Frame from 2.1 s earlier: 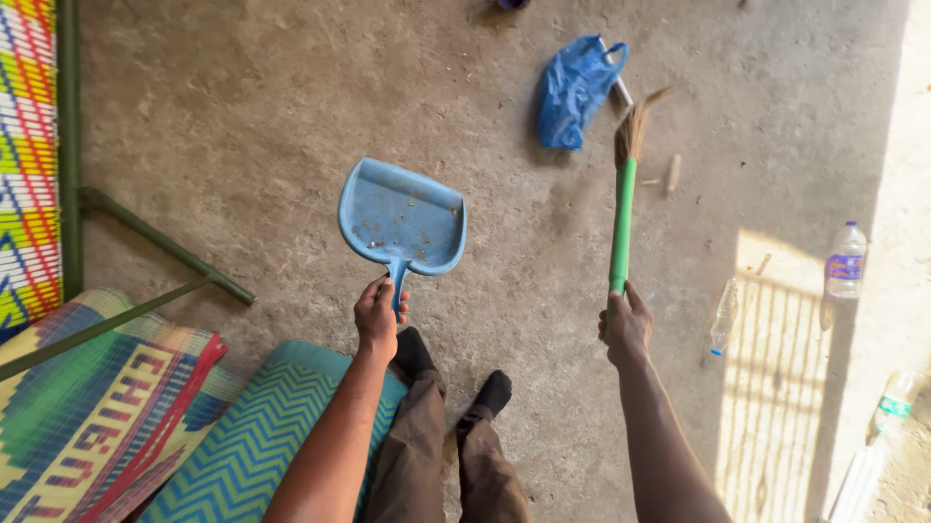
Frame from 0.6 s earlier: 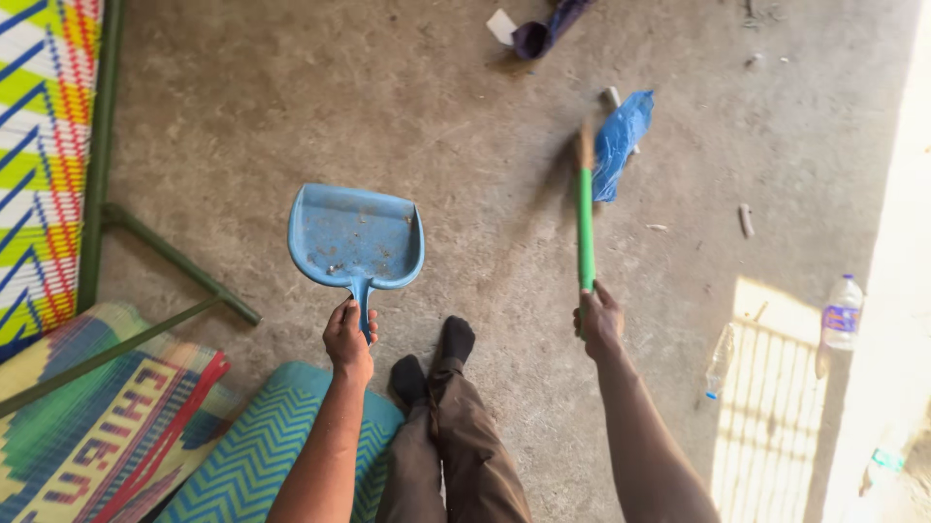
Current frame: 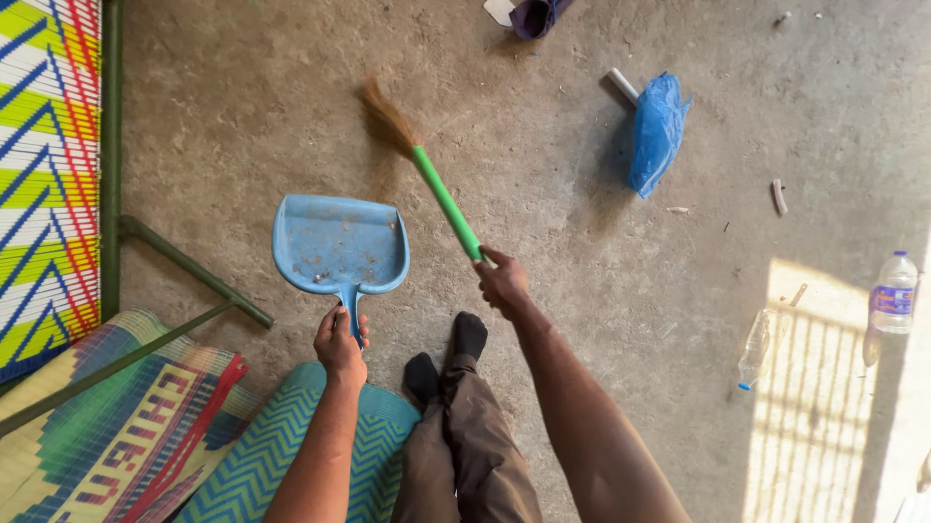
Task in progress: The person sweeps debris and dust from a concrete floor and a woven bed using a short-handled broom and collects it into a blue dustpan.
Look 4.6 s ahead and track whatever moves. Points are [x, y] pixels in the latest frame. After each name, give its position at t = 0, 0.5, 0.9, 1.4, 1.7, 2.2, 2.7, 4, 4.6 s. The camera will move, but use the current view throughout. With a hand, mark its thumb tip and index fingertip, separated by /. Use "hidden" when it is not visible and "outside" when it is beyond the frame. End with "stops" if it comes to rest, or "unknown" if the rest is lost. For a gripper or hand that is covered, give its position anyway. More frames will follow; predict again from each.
blue plastic dustpan: [342, 247] [403, 220] [301, 255] [341, 218] [403, 179] [401, 179] [219, 208] [385, 113] [434, 117]
green-handled short broom: [436, 186] [599, 177] [353, 201] [532, 156] [648, 147] [560, 122] [265, 149] [551, 113] [673, 96]
blue plastic bag: [658, 134] [660, 133] [625, 128] [625, 128] [667, 121] [673, 143] stops
dark purple cloth: [538, 15] [538, 15] [538, 15] [538, 15] [538, 15] [538, 15] [538, 15] outside outside
long pale gray tube: [626, 87] [626, 87] [626, 87] [626, 87] [685, 60] [799, 187] stops
small white card: [499, 10] [499, 10] [499, 10] [499, 10] [499, 10] [499, 10] [499, 10] [579, 5] [647, 11]
left hand: [342, 310]/[349, 303] [393, 284]/[400, 279] [323, 312]/[327, 304] [351, 281]/[359, 275] [401, 244]/[406, 241] [398, 246]/[404, 241] [246, 266]/[258, 260] [367, 174]/[372, 176] [412, 176]/[416, 175]
right hand: [477, 263]/[482, 248] [594, 273]/[607, 260] [417, 280]/[419, 263] [559, 234]/[564, 222] [629, 246]/[639, 236] [573, 254]/[584, 236] [344, 219]/[345, 205] [551, 213]/[562, 206] [638, 203]/[652, 198]

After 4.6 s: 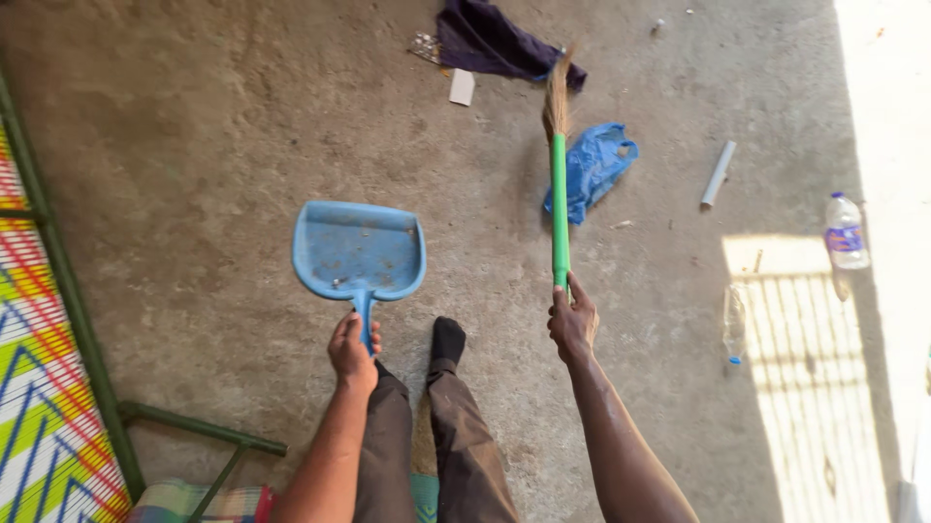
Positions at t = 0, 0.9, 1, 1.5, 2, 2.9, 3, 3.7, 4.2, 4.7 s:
blue plastic dustpan: [359, 254] [262, 295] [281, 279] [315, 244] [296, 232] [322, 173] [307, 179] [281, 157] [260, 164] [247, 159]
green-handled short broom: [560, 182] [376, 192] [448, 175] [422, 173] [399, 159] [460, 103] [389, 116] [497, 85] [320, 86] [494, 62]
dark purple cloth: [502, 46] outside stops
silver blister pack: [426, 48] [426, 48] [426, 48] [426, 48] [426, 48] outside outside outside outside outside
left hand: [355, 316]/[361, 309] [278, 353]/[287, 346] [292, 338]/[300, 332] [325, 304]/[333, 299] [306, 290]/[314, 286] [320, 235]/[327, 233] [311, 239]/[318, 237] [289, 218]/[299, 216] [274, 220]/[282, 216] [261, 216]/[269, 213]
right hand: [559, 288]/[572, 272] [427, 271]/[432, 254] [484, 256]/[491, 240] [477, 275]/[483, 253] [454, 236]/[459, 223] [485, 220]/[497, 205] [440, 222]/[448, 206] [510, 174]/[523, 165] [387, 182]/[394, 171] [511, 143]/[524, 133]

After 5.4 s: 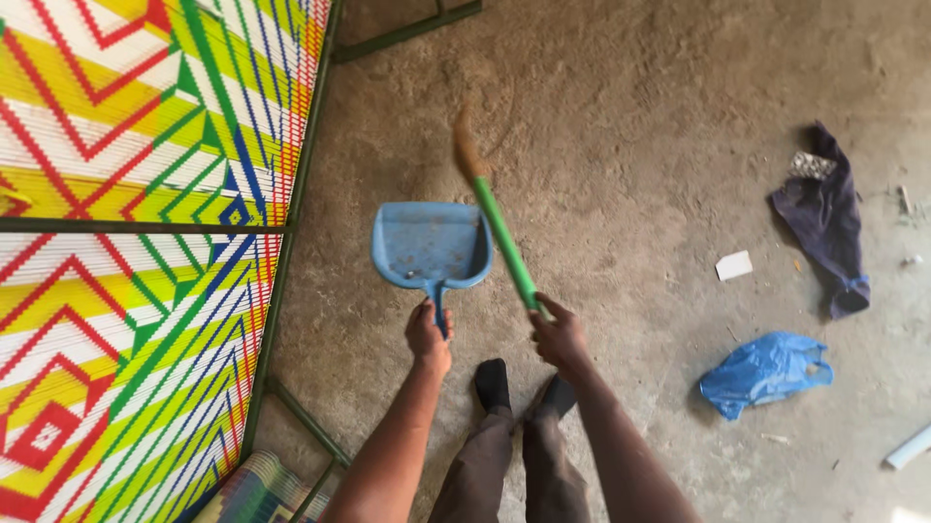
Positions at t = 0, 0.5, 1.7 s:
blue plastic dustpan: [432, 248] [445, 250] [492, 229]
green-handled short broom: [492, 215] [635, 208] [724, 207]
left hand: [429, 303]/[435, 301] [441, 306]/[445, 302] [486, 285]/[488, 282]
right hand: [530, 313]/[535, 295] [635, 297]/[642, 286] [722, 298]/[727, 292]

